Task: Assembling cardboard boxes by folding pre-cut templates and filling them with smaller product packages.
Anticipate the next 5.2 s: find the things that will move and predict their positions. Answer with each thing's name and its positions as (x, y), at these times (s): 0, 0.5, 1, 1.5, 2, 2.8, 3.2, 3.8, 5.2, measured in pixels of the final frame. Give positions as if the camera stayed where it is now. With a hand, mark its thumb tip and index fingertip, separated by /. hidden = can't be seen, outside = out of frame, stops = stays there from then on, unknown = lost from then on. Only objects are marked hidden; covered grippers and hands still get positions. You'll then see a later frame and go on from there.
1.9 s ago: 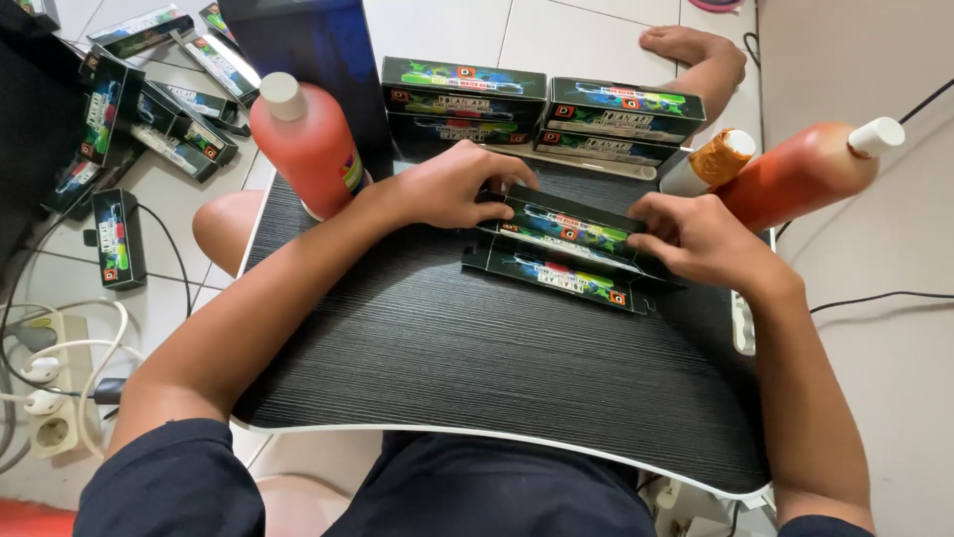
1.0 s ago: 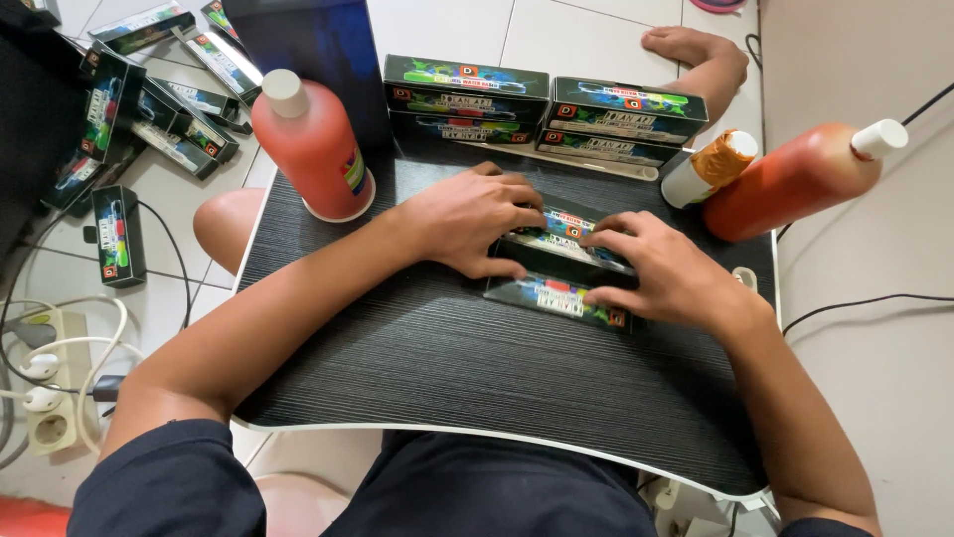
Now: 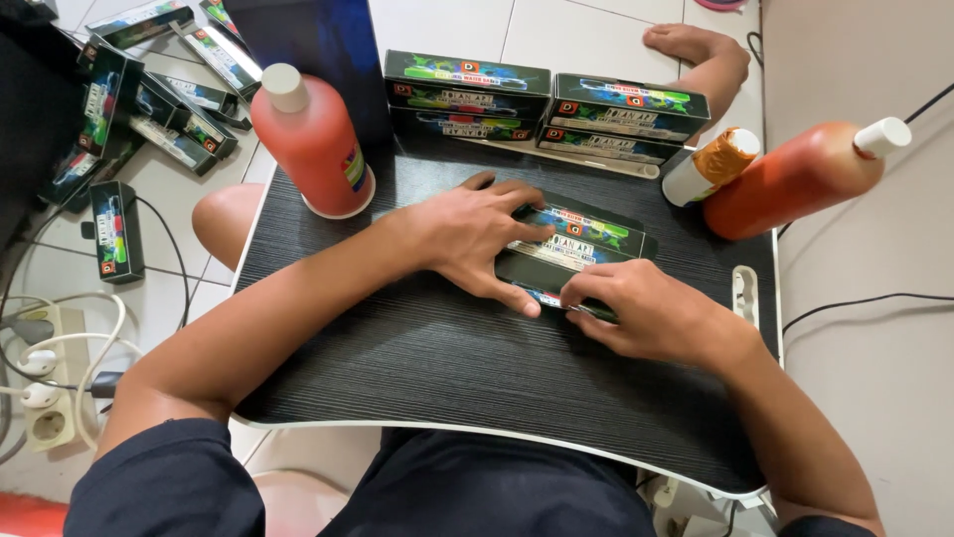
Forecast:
left hand: (534, 320)/(544, 240) (543, 270)/(540, 236) (509, 327)/(542, 235) (540, 314)/(536, 228) (539, 317)/(540, 232) (523, 332)/(543, 234) (527, 324)/(536, 239) (536, 271)/(534, 252) (482, 282)/(481, 259)
right hand: (576, 328)/(579, 311) (569, 286)/(574, 267) (573, 297)/(569, 294) (555, 340)/(566, 321) (557, 330)/(563, 315) (587, 352)/(578, 279) (587, 340)/(584, 287) (611, 284)/(603, 262) (657, 320)/(644, 299)

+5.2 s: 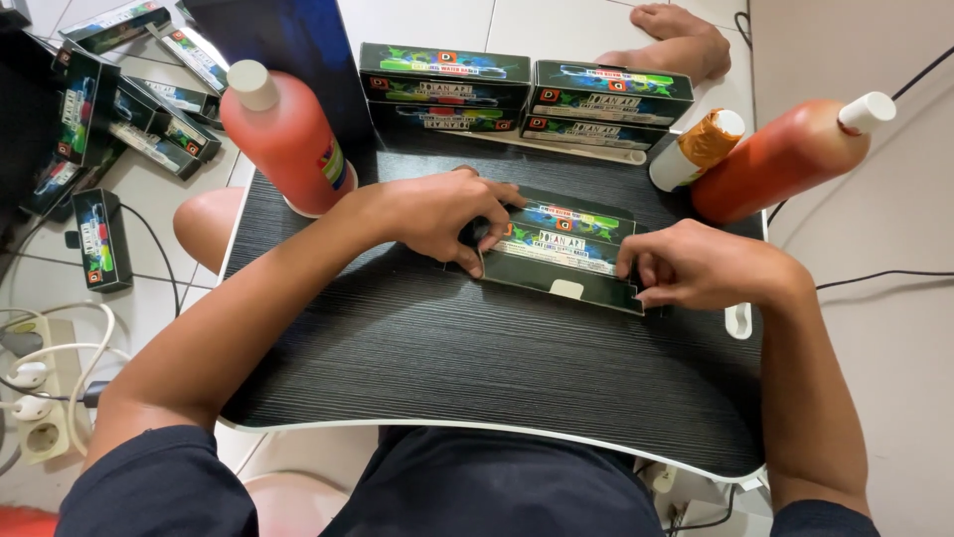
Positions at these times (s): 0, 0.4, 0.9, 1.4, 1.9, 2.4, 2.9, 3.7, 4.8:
left hand: (469, 273)/(467, 250) (470, 280)/(479, 270) (474, 289)/(473, 276) (467, 308)/(473, 278) (469, 320)/(477, 289) (480, 269)/(483, 264) (486, 235)/(484, 236) (495, 256)/(540, 247) (514, 270)/(534, 229)
right hand: (647, 305)/(634, 284) (625, 319)/(627, 315) (630, 322)/(626, 314) (638, 333)/(621, 309) (629, 355)/(631, 315) (647, 322)/(647, 301) (630, 284)/(648, 282) (586, 270)/(590, 250) (594, 307)/(595, 245)

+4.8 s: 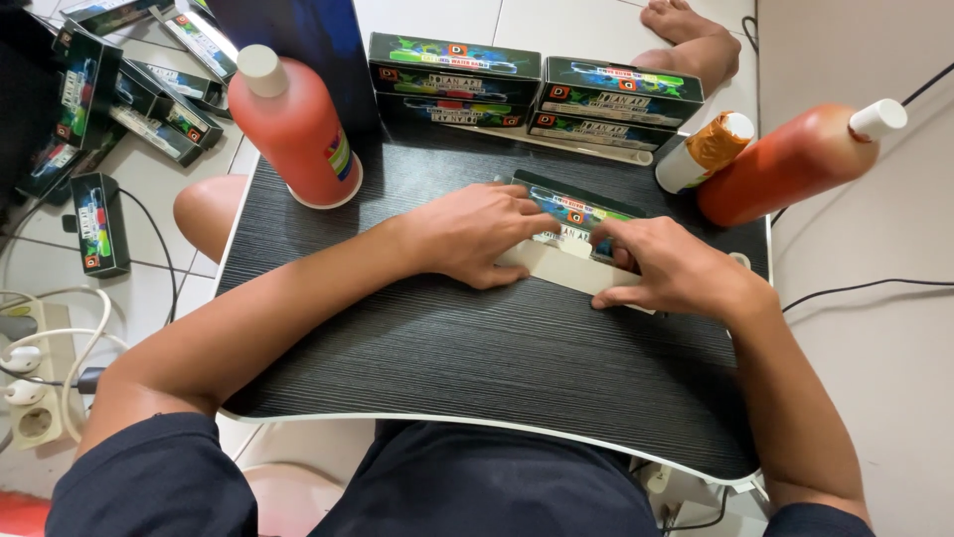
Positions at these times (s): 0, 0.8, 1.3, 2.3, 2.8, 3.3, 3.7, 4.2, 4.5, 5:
black printed cardboard box template: (574, 243) (574, 221) (550, 234) (531, 262) (529, 270) (550, 272) (555, 240) (565, 247) (580, 229) (571, 233)
left hand: (518, 269)/(540, 229) (523, 218)/(545, 198) (521, 269)/(507, 258) (515, 324)/(514, 265) (526, 239)/(538, 227) (525, 214)/(490, 255) (492, 96)/(528, 128) (518, 234)/(526, 137) (525, 249)/(555, 212) (537, 298)/(562, 260)
right hand: (597, 309)/(600, 246) (619, 243)/(616, 227) (593, 257)/(599, 253) (568, 231)/(596, 218) (572, 334)/(556, 233) (603, 278)/(616, 281) (595, 233)/(608, 247) (599, 267)/(623, 235) (608, 245)/(626, 221) (616, 270)/(609, 233)

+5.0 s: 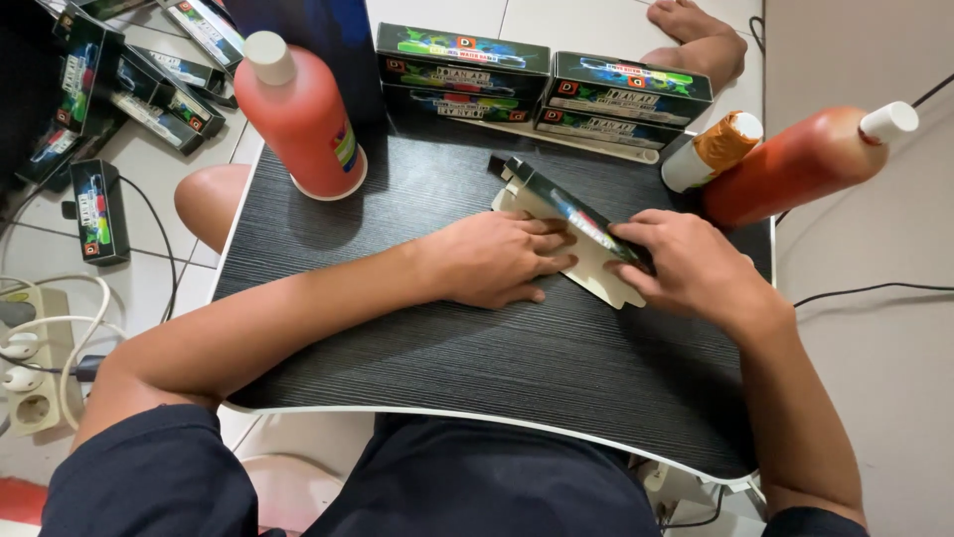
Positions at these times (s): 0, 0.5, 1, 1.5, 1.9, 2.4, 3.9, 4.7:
black printed cardboard box template: (575, 231) (570, 237) (563, 231) (564, 232) (565, 239) (569, 251) (566, 252) (562, 257)
left hand: (540, 296)/(566, 259) (560, 276)/(581, 242) (548, 261)/(555, 200) (533, 228)/(529, 186) (518, 219)/(498, 203) (513, 280)/(525, 190) (499, 269)/(535, 224) (542, 240)/(534, 222)
right hand: (619, 269)/(614, 232) (598, 277)/(600, 244) (600, 244)/(595, 233) (635, 254)/(628, 256) (631, 267)/(656, 262) (616, 319)/(618, 215) (626, 323)/(599, 254) (556, 241)/(554, 230)

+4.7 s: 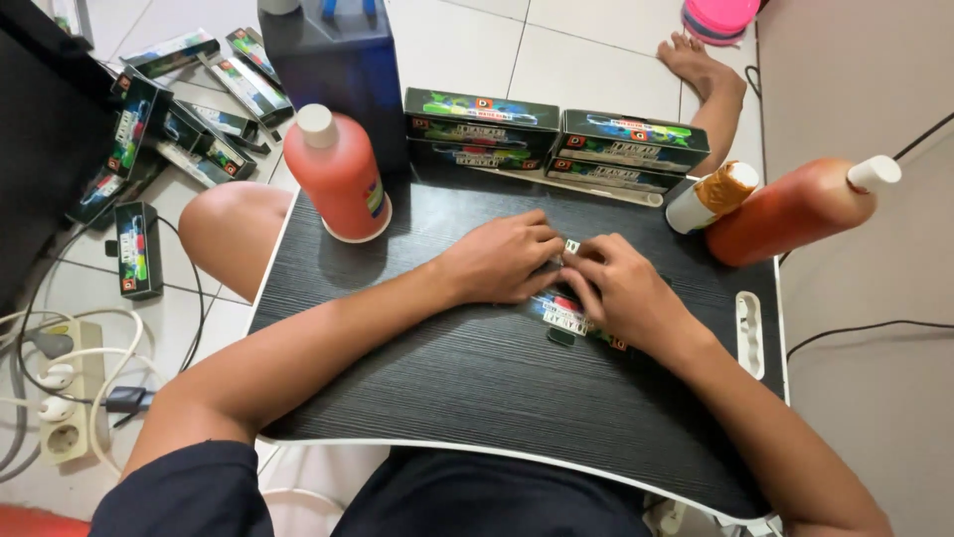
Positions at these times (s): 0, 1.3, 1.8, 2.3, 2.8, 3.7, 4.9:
black printed cardboard box template: (574, 289) (579, 292) (580, 291) (585, 289) (584, 263) (553, 262) (566, 291)
left hand: (555, 274)/(546, 256) (531, 242)/(520, 240) (541, 265)/(524, 234) (541, 324)/(571, 258) (540, 247)/(557, 216) (551, 282)/(538, 214) (522, 262)/(543, 191)
right hand: (568, 275)/(566, 263) (641, 267)/(647, 278) (630, 282)/(640, 276) (620, 294)/(645, 273) (645, 241)/(670, 248) (627, 275)/(607, 285) (616, 251)/(615, 207)

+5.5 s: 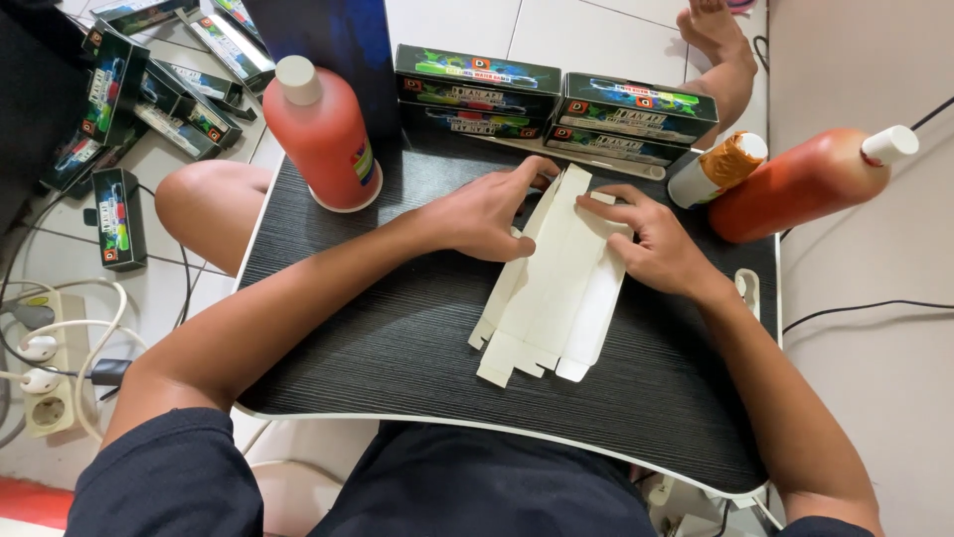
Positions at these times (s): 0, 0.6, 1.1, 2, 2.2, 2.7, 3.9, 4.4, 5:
black printed cardboard box template: (555, 279) (555, 284) (557, 285) (556, 292) (556, 292) (559, 295) (568, 304) (571, 297) (590, 256)
left hand: (522, 243)/(550, 170) (536, 243)/(568, 175) (548, 246)/(572, 184) (550, 251)/(576, 185) (548, 247)/(577, 192) (551, 251)/(575, 193) (566, 242)/(587, 194) (561, 237)/(556, 214) (559, 232)/(537, 207)
right hand: (618, 241)/(577, 202) (601, 235)/(578, 197) (599, 213)/(595, 201) (596, 204)/(594, 202) (597, 204)/(597, 203) (594, 202)/(597, 203) (597, 187)/(589, 213) (598, 231)/(625, 187) (588, 320)/(618, 289)

